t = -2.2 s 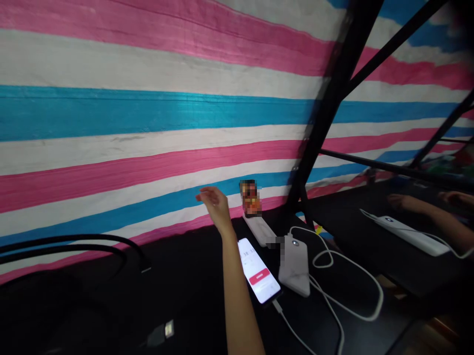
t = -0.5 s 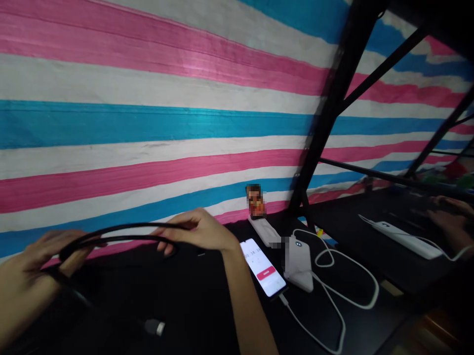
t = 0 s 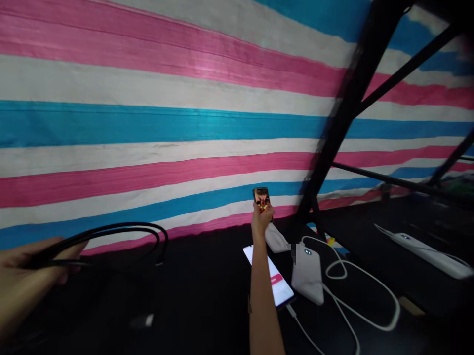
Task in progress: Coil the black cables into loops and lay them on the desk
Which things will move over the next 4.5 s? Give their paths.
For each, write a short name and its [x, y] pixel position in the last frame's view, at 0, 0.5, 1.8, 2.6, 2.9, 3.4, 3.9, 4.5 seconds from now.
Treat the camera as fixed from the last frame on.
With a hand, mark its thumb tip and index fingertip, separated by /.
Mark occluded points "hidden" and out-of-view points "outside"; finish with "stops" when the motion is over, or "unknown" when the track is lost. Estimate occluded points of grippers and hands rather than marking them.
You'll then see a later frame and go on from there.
black HDMI cable: [123, 247] [121, 248] [147, 185] [82, 257] [84, 280] [139, 232] [110, 242] [142, 214]
right hand: [256, 203]/[268, 203] [257, 201]/[267, 197] [277, 180]/[265, 189] [185, 217]/[178, 237] [77, 339]/[103, 268] [167, 225]/[168, 219] [142, 226]/[137, 213] [167, 213]/[171, 213]

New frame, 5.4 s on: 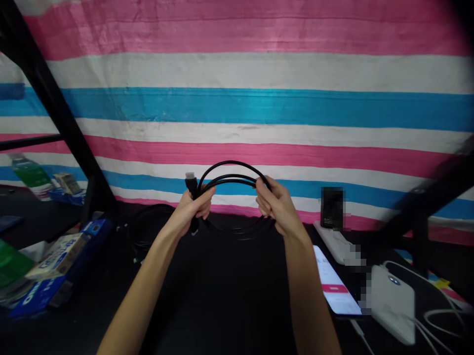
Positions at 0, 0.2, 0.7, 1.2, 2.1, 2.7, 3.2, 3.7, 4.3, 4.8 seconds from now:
black HDMI cable: [233, 192] [240, 191] [242, 172] [232, 224] [227, 171] [213, 205] [241, 196] [238, 212] [244, 186] [197, 237]
left hand: [217, 187]/[205, 200] [216, 189]/[212, 187] unknown
right hand: [257, 179]/[256, 189] [271, 171]/[261, 182] [424, 184]/[397, 181] [390, 197]/[355, 182] [365, 181]/[344, 178] [253, 185]/[244, 197] [270, 189]/[263, 178] [259, 204]/[255, 187] [284, 186]/[290, 215] [233, 268]/[242, 269]

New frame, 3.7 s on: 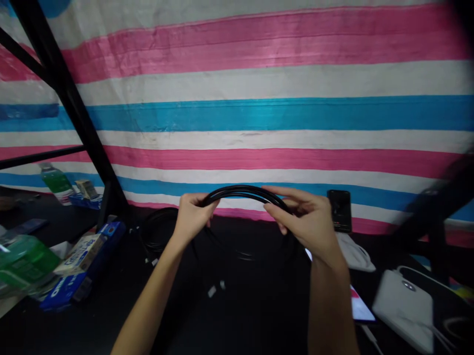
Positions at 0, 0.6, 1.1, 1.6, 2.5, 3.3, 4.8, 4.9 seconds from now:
black HDMI cable: [243, 212] [250, 187] [213, 234] [212, 214] [233, 200] [225, 222] [238, 247] [238, 247]
left hand: [221, 198]/[214, 215] [222, 190]/[226, 201] unknown
right hand: [262, 204]/[258, 189] [284, 187]/[292, 215] [238, 255]/[247, 261] [228, 219]/[247, 242] [248, 190]/[252, 178] [235, 212]/[237, 219] [253, 232]/[254, 223] [254, 232]/[254, 223]

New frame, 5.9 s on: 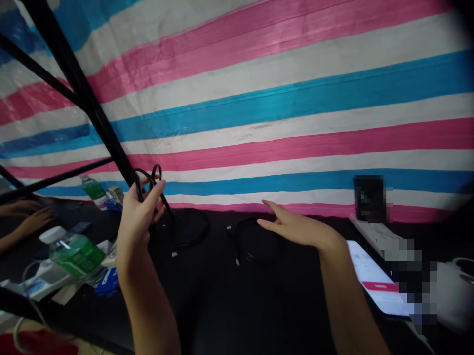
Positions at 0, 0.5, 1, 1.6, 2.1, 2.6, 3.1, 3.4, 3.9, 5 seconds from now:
black HDMI cable: [150, 192] [249, 209] [261, 211] [253, 181] [243, 182] [232, 200] [268, 193] [280, 194] [250, 203] [270, 183]
left hand: [168, 182]/[164, 179] [240, 206]/[253, 220] unknown
right hand: [258, 220]/[261, 201] [253, 239]/[238, 210] [289, 206]/[274, 190] [389, 157]/[352, 162] [456, 153]/[420, 167] [256, 190]/[253, 196] [284, 186]/[287, 181] [286, 188]/[298, 175] [263, 188]/[265, 179] [296, 174]/[299, 171]

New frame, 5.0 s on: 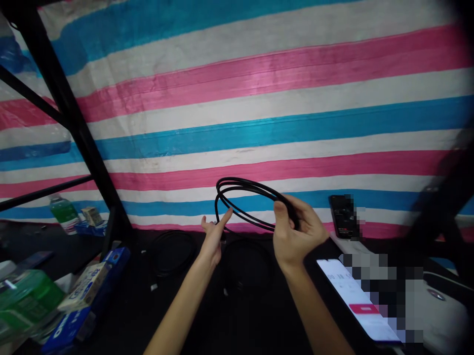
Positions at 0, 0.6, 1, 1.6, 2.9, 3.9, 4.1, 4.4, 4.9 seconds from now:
black HDMI cable: [253, 205] [246, 208] [243, 209] [244, 225] [242, 219] [242, 239] [243, 260] [244, 266] [244, 266]
left hand: [228, 211]/[204, 214] [228, 208]/[229, 215] [221, 205]/[222, 216] [226, 216]/[214, 230] [212, 207]/[198, 231] [227, 239]/[223, 247] [229, 252]/[224, 257] [213, 238]/[207, 245] [176, 237]/[170, 233]
right hand: [274, 200]/[277, 196] [268, 191]/[266, 190] [269, 191]/[260, 192] [244, 208]/[238, 207] [252, 201]/[251, 211] [262, 246]/[264, 253] [263, 256]/[269, 268] [259, 241]/[271, 260] [256, 237]/[268, 253]

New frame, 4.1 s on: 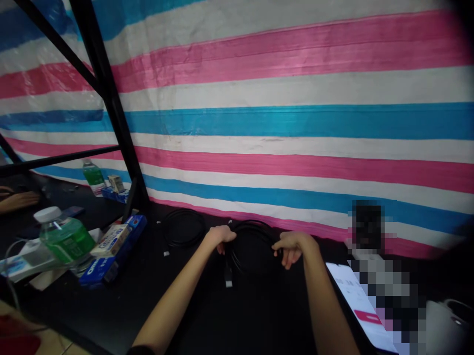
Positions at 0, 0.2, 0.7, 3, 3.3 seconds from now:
black HDMI cable: [183, 229] [183, 229] [183, 229] [243, 215] [251, 222]
left hand: [238, 237]/[232, 241] [224, 221]/[217, 227] [188, 215]/[183, 210] [235, 194]/[228, 190] [245, 198]/[235, 190]
right hand: [271, 247]/[276, 259] [269, 233]/[279, 252] [270, 227]/[279, 245] [286, 199]/[264, 196] [269, 209]/[256, 204]

